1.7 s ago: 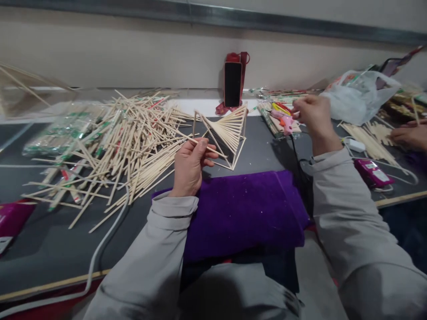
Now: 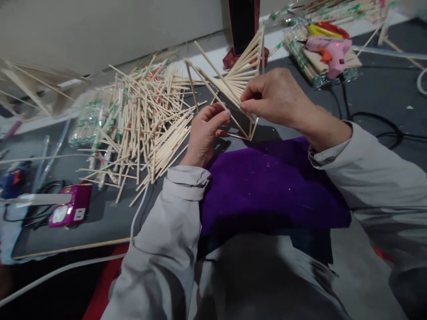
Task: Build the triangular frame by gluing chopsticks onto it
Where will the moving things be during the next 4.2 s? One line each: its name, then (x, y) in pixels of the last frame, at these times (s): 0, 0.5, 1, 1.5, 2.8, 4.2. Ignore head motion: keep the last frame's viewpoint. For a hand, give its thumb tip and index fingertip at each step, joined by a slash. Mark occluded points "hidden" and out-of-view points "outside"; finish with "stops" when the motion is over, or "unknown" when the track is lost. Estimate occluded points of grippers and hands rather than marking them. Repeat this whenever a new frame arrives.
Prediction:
single wooden chopstick: (220, 75) (223, 87) (219, 90) (219, 90) (222, 95) (221, 95)
left hand: (232, 113)/(227, 108) (220, 99)/(217, 101) (220, 90)/(218, 95) (218, 97)/(217, 98) (233, 89)/(228, 110) (235, 94)/(231, 111)
right hand: (246, 105)/(244, 110) (239, 110)/(242, 115) (232, 110)/(246, 114) (236, 108)/(241, 115) (258, 123)/(260, 126) (247, 129)/(253, 131)

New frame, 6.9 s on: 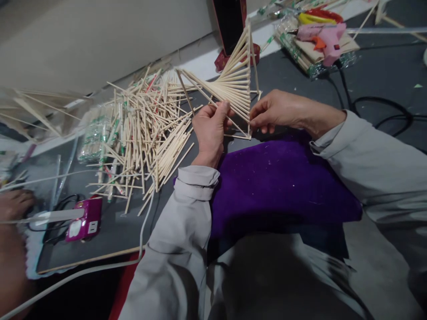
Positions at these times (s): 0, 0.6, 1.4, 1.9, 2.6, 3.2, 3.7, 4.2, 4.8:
twisted chopstick frame: (228, 87) (229, 88) (228, 87) (229, 87) (230, 87) (231, 88) (229, 88) (236, 82) (229, 73)
left hand: (230, 96)/(228, 111) (231, 97)/(227, 111) (230, 97)/(227, 111) (230, 98)/(227, 111) (232, 101)/(228, 111) (228, 104)/(223, 113) (229, 105)/(224, 113) (206, 102)/(204, 106) (245, 121)/(246, 111)
right hand: (247, 129)/(250, 129) (244, 129)/(251, 130) (250, 128)/(251, 127) (244, 127)/(251, 129) (245, 128)/(251, 130) (252, 117)/(253, 120) (251, 130)/(253, 132) (268, 108)/(267, 110) (273, 91)/(266, 91)

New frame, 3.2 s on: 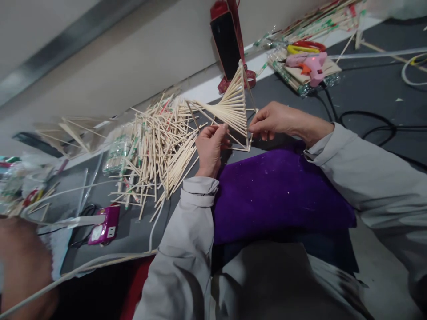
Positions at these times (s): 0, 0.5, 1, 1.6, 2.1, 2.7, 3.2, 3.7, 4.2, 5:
twisted chopstick frame: (230, 110) (228, 110) (235, 103) (228, 97) (236, 114) (223, 111) (213, 103) (216, 106) (217, 107) (229, 116)
left hand: (228, 123)/(224, 130) (228, 124)/(225, 131) (209, 125)/(207, 128) (242, 136)/(243, 128) (276, 139)/(275, 121) (242, 118)/(257, 119) (223, 108)/(243, 118) (235, 122)/(244, 124) (237, 120)/(247, 124) (259, 127)/(268, 122)
right hand: (249, 132)/(250, 135) (250, 143)/(252, 145) (265, 123)/(264, 124) (268, 109)/(263, 108) (269, 105)/(265, 102) (260, 95)/(256, 93) (248, 112)/(239, 103) (249, 121)/(238, 109) (251, 123)/(241, 110) (252, 63)/(243, 66)

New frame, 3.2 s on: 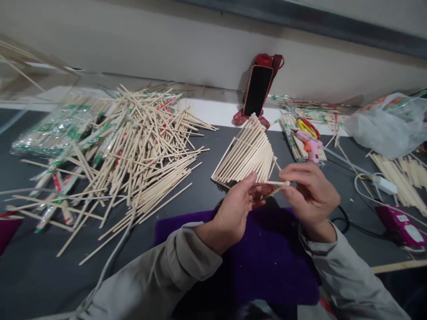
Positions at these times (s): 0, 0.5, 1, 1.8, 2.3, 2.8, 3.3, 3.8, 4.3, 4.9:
twisted chopstick frame: (247, 156) (251, 163) (250, 163) (251, 168) (258, 173) (254, 174) stops
left hand: (260, 172)/(268, 183) (266, 190)/(271, 193) (269, 190)/(272, 193) (293, 215)/(295, 205) (240, 128)/(239, 124) (268, 143)/(259, 147) (269, 148)/(263, 153) (267, 149)/(264, 150) stops
right hand: (282, 187)/(280, 180) (281, 198)/(281, 189) (281, 200)/(281, 190) (293, 143)/(284, 139) (281, 126)/(270, 127) (268, 130)/(259, 127) (274, 146)/(276, 148) (272, 143)/(275, 145) (275, 148)/(274, 149) (272, 145)/(274, 147)

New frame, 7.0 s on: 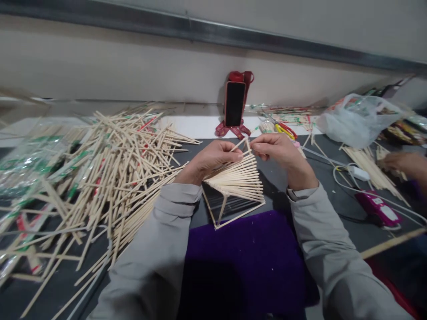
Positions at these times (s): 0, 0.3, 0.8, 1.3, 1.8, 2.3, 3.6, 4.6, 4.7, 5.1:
pink hot glue gun: (297, 146) (297, 146) (290, 143) (309, 130) (302, 153) (301, 158) (297, 159) (317, 141) (319, 140) (311, 143)
right hand: (253, 148)/(252, 151) (308, 126)/(306, 129) (290, 152)/(295, 155) (310, 142)/(302, 143) (291, 174)/(291, 174) (295, 172)/(294, 179) (291, 174)/(295, 181) (319, 144)/(306, 147) stops

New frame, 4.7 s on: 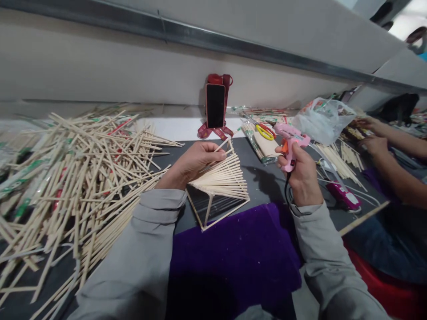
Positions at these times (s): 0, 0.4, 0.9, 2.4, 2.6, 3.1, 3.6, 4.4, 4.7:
pink hot glue gun: (291, 139) (285, 142) (287, 140) (275, 153) stops
right hand: (293, 142)/(282, 144) (295, 142)/(281, 143) (282, 159)/(279, 146) (233, 148)/(238, 157) (233, 152)/(235, 157) stops

